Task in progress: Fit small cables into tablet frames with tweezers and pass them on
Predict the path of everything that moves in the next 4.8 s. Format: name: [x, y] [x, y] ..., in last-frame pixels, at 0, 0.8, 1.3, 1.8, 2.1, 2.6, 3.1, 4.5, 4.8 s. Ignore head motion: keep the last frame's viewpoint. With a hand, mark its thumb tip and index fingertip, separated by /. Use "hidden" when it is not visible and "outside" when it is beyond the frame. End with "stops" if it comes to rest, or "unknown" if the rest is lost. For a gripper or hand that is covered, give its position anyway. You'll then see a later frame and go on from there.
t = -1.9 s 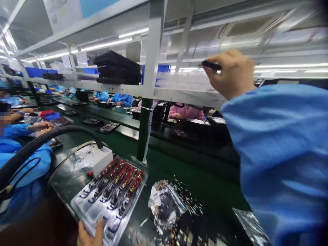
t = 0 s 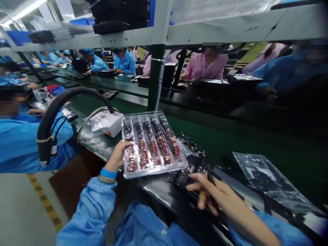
black tweezers: [210, 178] [235, 197] [257, 218] [319, 232] outside outside [251, 199] hidden hidden
clear plastic tray of red cable boards: [151, 143] [135, 142] [140, 138] stops
black tablet frame with silver panel: [238, 195] [246, 194] [252, 200] [240, 206] [240, 206] [255, 200] [251, 193] hidden hidden
thin black cable with small board: hidden hidden hidden [158, 135] [192, 145] [201, 163] [222, 174] hidden hidden
left hand: [132, 144]/[131, 141] [128, 133]/[127, 130] [158, 144]/[157, 138] [157, 134]/[158, 133] [193, 148]/[188, 149] [200, 156]/[194, 158] [218, 179]/[213, 180] [96, 171]/[96, 170] [94, 175]/[90, 175]
right hand: [194, 173]/[187, 177] [219, 184]/[211, 189] [238, 202]/[230, 203] [293, 214]/[292, 220] [294, 217]/[288, 216] [311, 211]/[302, 205] [247, 186]/[235, 182] unknown

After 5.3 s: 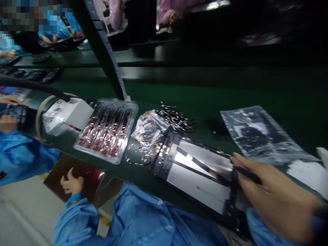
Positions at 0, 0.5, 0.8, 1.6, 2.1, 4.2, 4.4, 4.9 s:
black tweezers: hidden [208, 164] hidden hidden hidden hidden [292, 226] [208, 162]
black tablet frame with silver panel: hidden [206, 170] [211, 169] [220, 171] [219, 169] [198, 136] [201, 126] [212, 96]
black tablet frame with silver panel: hidden hidden hidden hidden hidden [173, 141] [175, 145] [191, 168]
left hand: [79, 172]/[74, 170] [123, 139]/[121, 127] [200, 154]/[203, 152] [194, 150]/[210, 152] [194, 151]/[210, 152] [209, 146]/[205, 154] unknown

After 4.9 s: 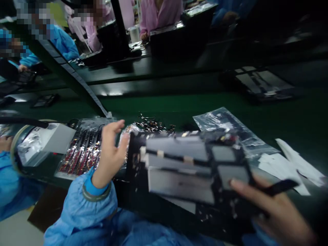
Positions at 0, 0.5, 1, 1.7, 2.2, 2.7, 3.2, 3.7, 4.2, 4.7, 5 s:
black tweezers: [186, 171] [151, 146] [130, 131] [133, 90] [133, 101] [132, 114] [129, 167] [217, 136] [234, 137] [244, 177] [250, 186]
black tablet frame with silver panel: [178, 109] [185, 91] [146, 94] stops
black tablet frame with silver panel: [172, 204] [172, 204] [172, 204] [172, 204] [172, 204] [172, 204] [172, 204] [172, 204] [172, 204] [187, 183] [187, 173]
small clear bag of cables: [131, 132] [136, 142] [138, 145] [123, 113] hidden hidden hidden hidden hidden hidden hidden
left hand: [126, 135]/[126, 125] [130, 155]/[127, 151] [131, 155]/[127, 150] [115, 165]/[119, 165] [86, 170]/[97, 176] [88, 174]/[94, 183] [114, 182]/[120, 192] unknown

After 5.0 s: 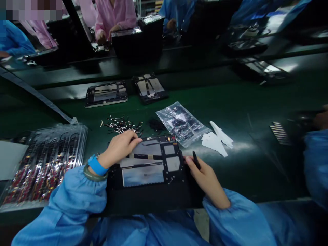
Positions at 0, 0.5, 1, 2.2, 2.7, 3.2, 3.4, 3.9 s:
black tweezers: [196, 161] [196, 161] [196, 161] [196, 162] [195, 161] [218, 166] [234, 169] [182, 159]
black tablet frame with silver panel: [149, 164] [132, 148] [133, 145] [136, 146] [133, 145] [131, 146] [155, 180] [152, 181]
left hand: [140, 139]/[136, 142] [163, 164]/[154, 171] [164, 160]/[153, 168] [161, 168]/[154, 179] [164, 167]/[152, 178] [152, 147]/[153, 155] [149, 151]/[149, 148] [151, 160]/[157, 158]
right hand: [186, 157]/[182, 159] [184, 157]/[182, 159] [184, 157]/[183, 159] [184, 158]/[183, 158] [185, 158]/[183, 158] [206, 157]/[195, 161] [260, 157]/[224, 163] [167, 157]/[167, 151]

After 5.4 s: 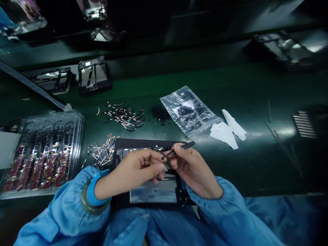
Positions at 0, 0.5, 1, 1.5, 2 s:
black tweezers: [179, 148] [179, 149] [181, 150] [179, 150] [192, 144]
left hand: [171, 169]/[165, 162] [170, 166]/[163, 162] [163, 161]/[158, 161] [164, 161]/[159, 161] [149, 159]/[151, 145]
right hand: [173, 145]/[169, 154] [173, 145]/[169, 151] [171, 147]/[169, 150] [171, 147]/[168, 151] [173, 140]/[174, 142]

